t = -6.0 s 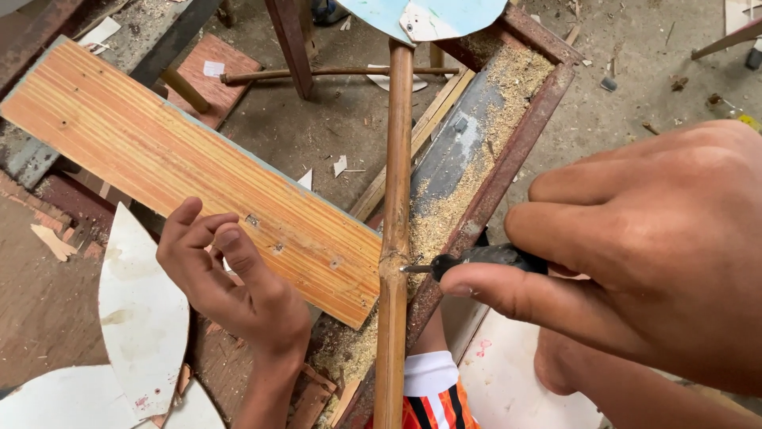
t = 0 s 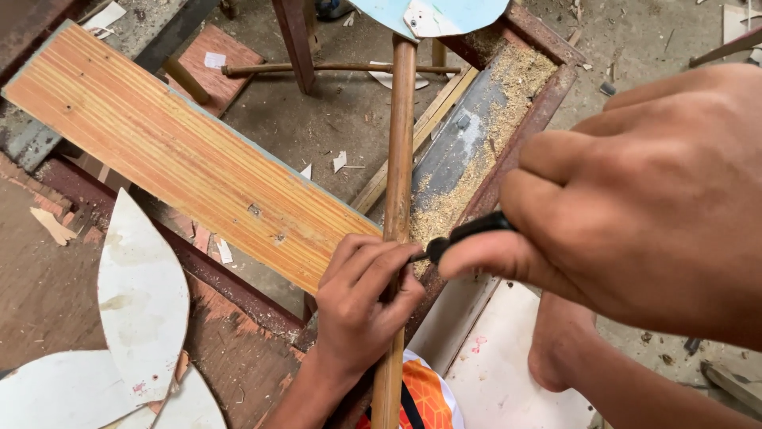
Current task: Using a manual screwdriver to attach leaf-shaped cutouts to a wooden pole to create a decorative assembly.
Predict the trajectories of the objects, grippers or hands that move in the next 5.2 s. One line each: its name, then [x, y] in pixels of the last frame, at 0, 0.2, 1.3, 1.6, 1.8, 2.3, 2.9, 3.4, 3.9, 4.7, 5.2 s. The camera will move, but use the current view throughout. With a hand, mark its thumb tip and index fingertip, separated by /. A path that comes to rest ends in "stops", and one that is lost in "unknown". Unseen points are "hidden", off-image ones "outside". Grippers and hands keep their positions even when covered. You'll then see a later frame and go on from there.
left hand: [408, 262]/[418, 245] [411, 262]/[417, 245] [402, 266]/[401, 259] [401, 266]/[400, 260] [399, 266]/[400, 261] [400, 265]/[398, 263] [400, 262]/[399, 264] [401, 262]/[399, 263] [401, 262]/[400, 262] [328, 261]/[306, 202] [304, 257]/[293, 199]

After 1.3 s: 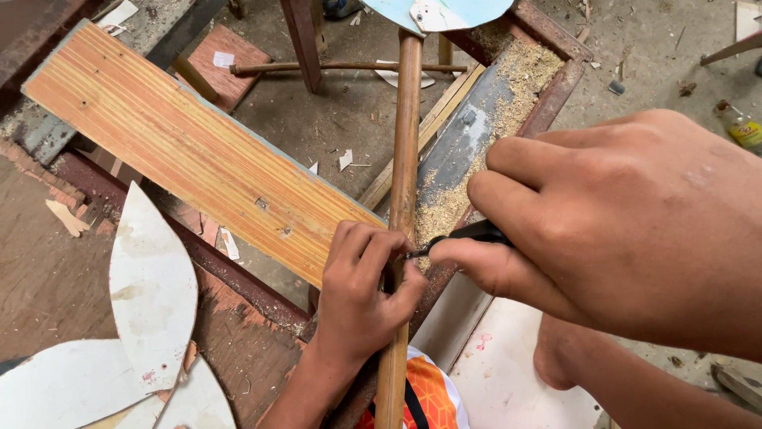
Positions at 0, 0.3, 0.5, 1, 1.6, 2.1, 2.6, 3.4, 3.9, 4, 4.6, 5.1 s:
left hand: [406, 259]/[406, 252] [405, 260]/[404, 254] [403, 260]/[404, 254] [404, 258]/[403, 257] [404, 255]/[403, 257] [405, 256]/[404, 256] [406, 255]/[404, 255] [334, 254]/[312, 195] [310, 250]/[300, 192] [294, 248]/[297, 192] [317, 237]/[320, 207] [323, 234]/[333, 209]
right hand: [447, 263]/[540, 228] [447, 266]/[538, 233] [446, 266]/[537, 232] [450, 263]/[532, 227] [454, 261]/[530, 224] [453, 262]/[531, 222] [455, 264]/[529, 223] stops

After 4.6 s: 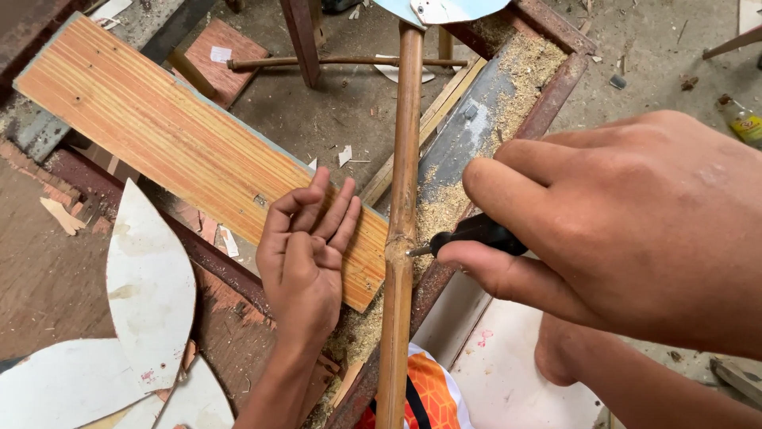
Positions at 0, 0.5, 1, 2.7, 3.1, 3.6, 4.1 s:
black-handled screwdriver: [479, 231] [478, 232] [479, 231] hidden hidden hidden [494, 243]
left hand: [317, 232]/[319, 202] [322, 228]/[332, 204] [265, 213]/[287, 166] [422, 250]/[414, 247] [420, 250]/[412, 250] [414, 250]/[413, 247] [417, 255]/[425, 244]

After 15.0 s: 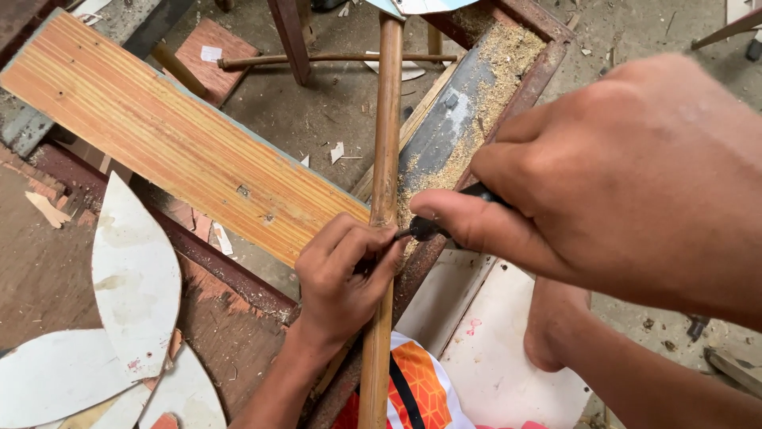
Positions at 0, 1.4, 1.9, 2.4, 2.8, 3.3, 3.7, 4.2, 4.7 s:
black-handled screwdriver: hidden hidden hidden hidden [428, 223] [419, 236] [408, 238] [434, 224] [418, 236]
wooden pole with light blue leaf cutouts: [385, 185] [385, 184] [383, 180] [383, 184] [384, 188] [379, 184] [375, 174] [357, 169] [359, 167]
left hand: [402, 237]/[389, 240] [398, 233]/[384, 249] [398, 233]/[386, 245] [398, 237]/[394, 235] [393, 242]/[398, 230] [401, 241]/[400, 227] [395, 239]/[381, 198] [394, 228]/[377, 220] [380, 227]/[368, 229]

